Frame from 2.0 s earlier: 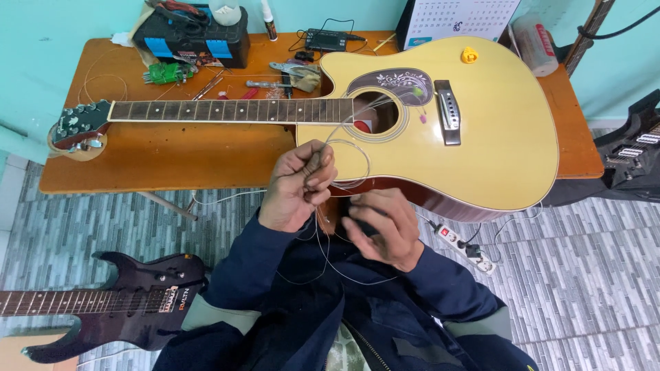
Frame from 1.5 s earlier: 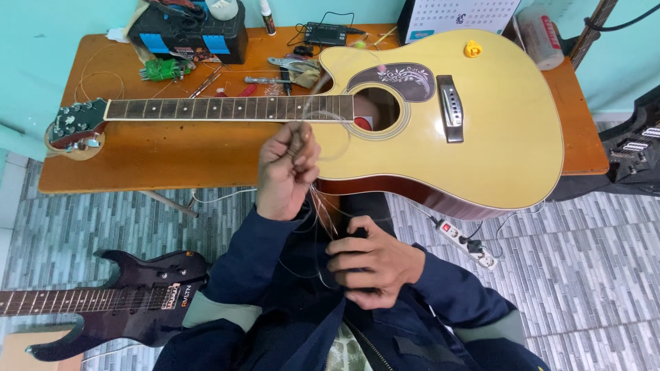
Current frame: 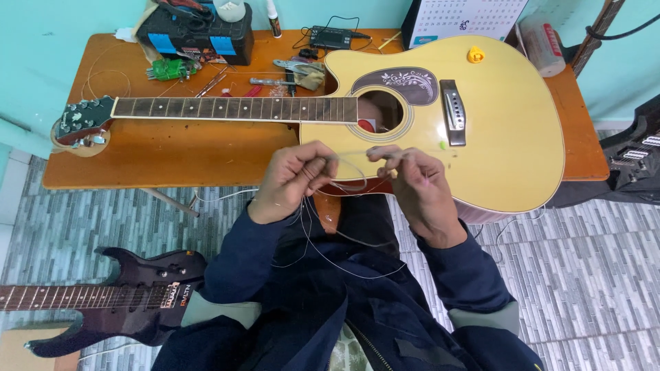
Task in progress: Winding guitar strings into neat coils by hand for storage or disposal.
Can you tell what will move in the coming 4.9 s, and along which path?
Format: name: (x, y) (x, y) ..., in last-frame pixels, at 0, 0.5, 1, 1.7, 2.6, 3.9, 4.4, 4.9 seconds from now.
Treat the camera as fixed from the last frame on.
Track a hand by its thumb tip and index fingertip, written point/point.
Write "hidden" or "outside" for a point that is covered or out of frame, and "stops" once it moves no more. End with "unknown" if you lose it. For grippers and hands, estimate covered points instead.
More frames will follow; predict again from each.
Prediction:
bundle of guitar strings: (343, 168) (289, 129) (301, 130) (355, 161) (330, 137) (313, 121) (362, 171) (362, 173)
left hand: (323, 153)/(335, 167) (264, 112)/(268, 113) (285, 117)/(297, 119) (343, 149)/(356, 157) (310, 129)/(325, 129) (299, 128)/(313, 137) (351, 165)/(366, 176) (359, 176)/(375, 166)
right hand: (400, 159)/(388, 172) (447, 164)/(429, 168) (467, 170)/(449, 181) (368, 103)/(357, 119) (441, 138)/(436, 143) (413, 251)/(422, 250) (363, 168)/(367, 160) (377, 146)/(374, 159)

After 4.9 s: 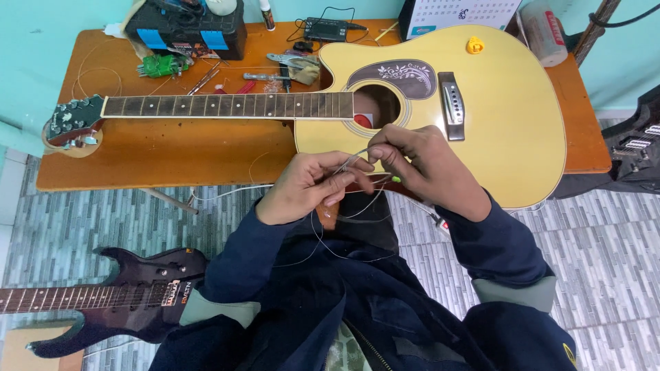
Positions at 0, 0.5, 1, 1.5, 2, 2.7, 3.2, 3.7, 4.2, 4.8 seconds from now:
bundle of guitar strings: (358, 173) (352, 154) (352, 159) (371, 128) (396, 138) (315, 205) (303, 243) (327, 228) (335, 224) (341, 225)
left hand: (355, 176)/(372, 165) (337, 154)/(354, 154) (342, 151)/(359, 145) (332, 167)/(335, 120) (262, 195)/(276, 186) (258, 243)/(268, 229) (253, 239)/(249, 221) (326, 224)/(328, 232) (325, 220)/(331, 237) (325, 217)/(326, 241)
right hand: (373, 145)/(370, 158) (386, 179)/(430, 69) (371, 137)/(388, 123) (395, 105)/(412, 115) (420, 121)/(427, 138) (340, 209)/(314, 206) (346, 251)/(319, 243) (335, 221)/(328, 222) (330, 218)/(333, 220) (362, 208)/(364, 213)

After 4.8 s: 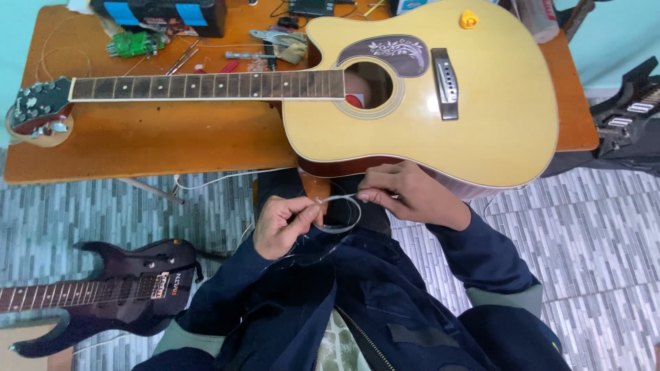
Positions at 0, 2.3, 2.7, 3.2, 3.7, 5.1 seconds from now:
bundle of guitar strings: (336, 212) outside (281, 23) (305, 92) (313, 103) (335, 117)
left hand: (319, 205)/(321, 228) outside (255, 2)/(265, 36) (280, 64)/(278, 108) (296, 90)/(286, 111) (300, 190)/(302, 134)
right hand: (358, 194)/(360, 199) (389, 178)/(383, 168) (358, 75)/(371, 40) (335, 81)/(330, 88) (356, 88)/(355, 105) (372, 105)/(363, 123)

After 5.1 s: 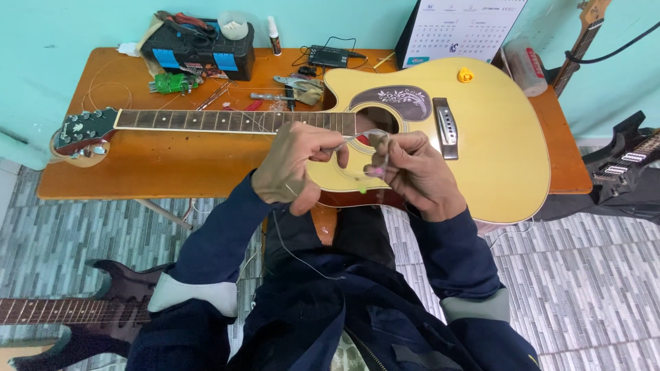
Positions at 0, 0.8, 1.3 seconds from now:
bundle of guitar strings: (356, 153) (385, 180) (338, 158)
left hand: (325, 212)/(325, 166) (396, 222)/(378, 212) (286, 149)/(304, 177)
right hand: (387, 144)/(379, 158) (398, 115)/(406, 160) (378, 175)/(465, 99)

